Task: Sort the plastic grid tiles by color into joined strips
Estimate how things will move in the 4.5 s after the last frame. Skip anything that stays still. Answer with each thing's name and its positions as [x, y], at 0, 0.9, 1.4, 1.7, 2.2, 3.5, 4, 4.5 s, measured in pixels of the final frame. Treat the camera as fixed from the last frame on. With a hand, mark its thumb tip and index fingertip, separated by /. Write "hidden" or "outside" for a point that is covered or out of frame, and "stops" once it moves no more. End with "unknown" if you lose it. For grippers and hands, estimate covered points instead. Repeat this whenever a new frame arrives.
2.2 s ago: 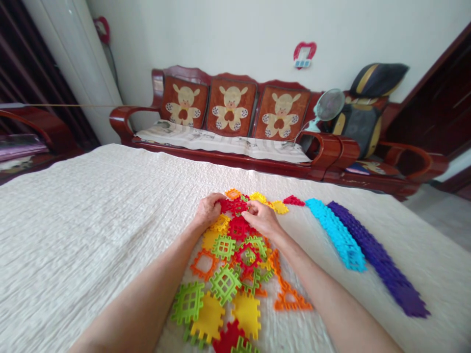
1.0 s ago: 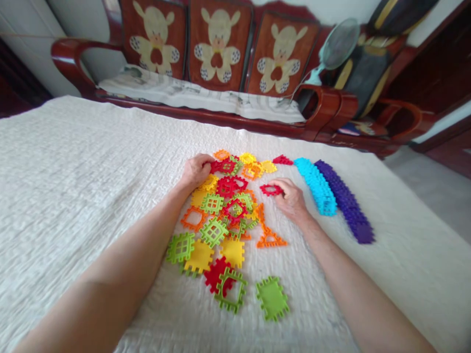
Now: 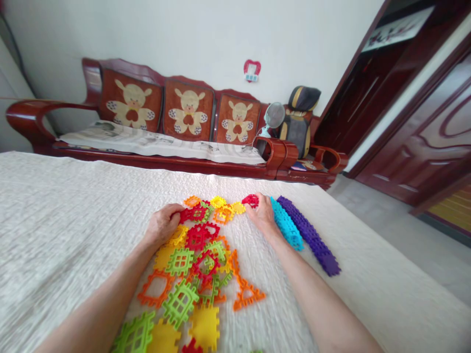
red window grid tile: hidden [199, 212] [199, 212] [199, 212] [203, 209] [248, 221] [253, 203] [252, 203]
right hand: [248, 205]/[252, 195] [242, 207]/[241, 202] [226, 215]/[223, 215] [220, 213]/[215, 210] [202, 207]/[204, 204] [243, 223]/[250, 213] [249, 208]/[254, 198] [249, 206]/[253, 197]

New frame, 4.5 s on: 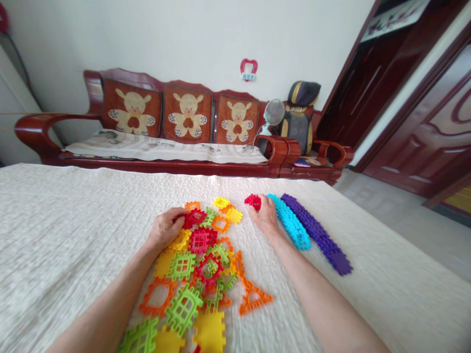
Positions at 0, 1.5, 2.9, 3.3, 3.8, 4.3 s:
red open frame tile: [196, 218] [218, 210] [257, 203] [249, 203] [254, 205] [254, 205]
solid red square tile: hidden [197, 227] [197, 227] [197, 227] [200, 227] [205, 221]
left hand: [182, 218]/[188, 214] [194, 219]/[197, 210] [194, 220]/[195, 213] [192, 222]/[195, 212] [194, 222]/[199, 210] [195, 217]/[198, 212]
right hand: [251, 206]/[256, 196] [223, 214]/[216, 208] [250, 206]/[259, 200] [243, 204]/[244, 196] [210, 228]/[203, 216] [220, 215]/[217, 211]

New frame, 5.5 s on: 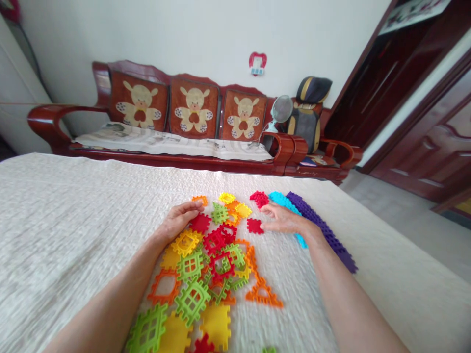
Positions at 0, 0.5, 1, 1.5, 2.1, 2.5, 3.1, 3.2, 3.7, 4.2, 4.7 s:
solid red square tile: [255, 226] [252, 224] [264, 203] [261, 203] [263, 208] [263, 208] hidden hidden hidden hidden hidden
solid red square tile: [199, 224] [199, 224] [199, 224] [199, 224] [208, 221] [225, 212] [257, 233] [257, 233] [259, 222] [266, 209] [266, 206]
right hand: [261, 227]/[258, 213] [247, 226]/[254, 220] [261, 206]/[267, 202] [256, 204]/[259, 196] [217, 220]/[216, 215] [230, 212]/[229, 206] [260, 238]/[253, 220] [258, 243]/[254, 218] [255, 226]/[259, 218] [263, 213]/[267, 205] [262, 220]/[261, 216]

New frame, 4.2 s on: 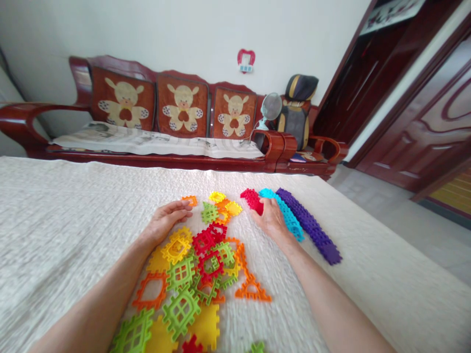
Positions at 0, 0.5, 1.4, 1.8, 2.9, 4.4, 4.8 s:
pile of mixed-color plastic tiles: [193, 282] [193, 282] [193, 282] [193, 282] [197, 300] [199, 244] [196, 252]
left hand: [190, 210]/[189, 206] [189, 211]/[189, 205] [187, 217]/[190, 213] [158, 256]/[162, 243] outside/[180, 311] [188, 228]/[191, 209] [170, 216]/[173, 210]
right hand: [253, 210]/[257, 201] [252, 216]/[251, 212] [253, 230]/[247, 230] [251, 230]/[247, 230] outside/[210, 330] [207, 231]/[209, 206] [234, 218]/[238, 203]

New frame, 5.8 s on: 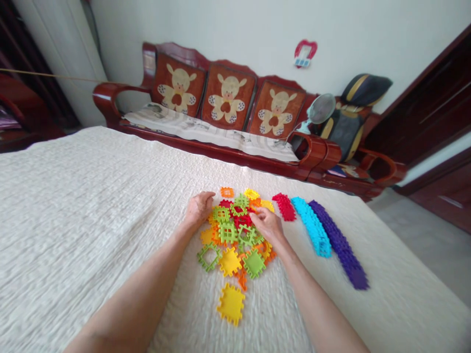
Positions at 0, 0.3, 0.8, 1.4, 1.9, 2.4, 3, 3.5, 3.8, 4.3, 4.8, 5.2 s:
red tile with arched opening: [248, 216] [250, 212] [281, 231] [287, 239] [290, 213] [291, 213] [291, 216] [291, 216] [291, 216] [291, 216] hidden hidden
red tile with rounded opening: hidden hidden hidden hidden hidden hidden hidden hidden [242, 221] [242, 221] [270, 215] [279, 215]
right hand: [253, 213]/[255, 210] [252, 213]/[253, 209] [291, 235]/[286, 229] [285, 244]/[285, 225] [284, 216]/[297, 204] [284, 215]/[296, 206] [264, 219]/[259, 216] [248, 228]/[248, 224] [245, 232]/[249, 230] [249, 232]/[248, 232] [278, 213]/[272, 212] unknown

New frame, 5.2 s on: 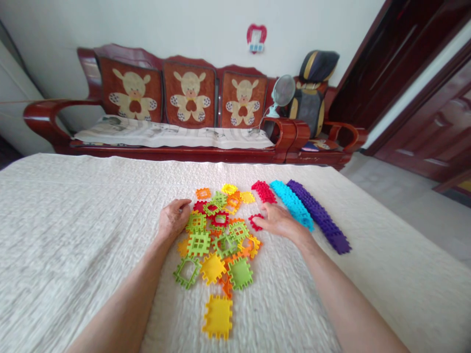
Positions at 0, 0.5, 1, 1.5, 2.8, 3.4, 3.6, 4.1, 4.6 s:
red tile with rounded opening: [257, 204] [267, 201] [270, 200] [271, 205] [271, 205] [271, 205] [271, 205] hidden hidden
red tile with square opening: [220, 219] [220, 219] [220, 219] [220, 219] [262, 217] [268, 231] [267, 230] [273, 207] [274, 208]

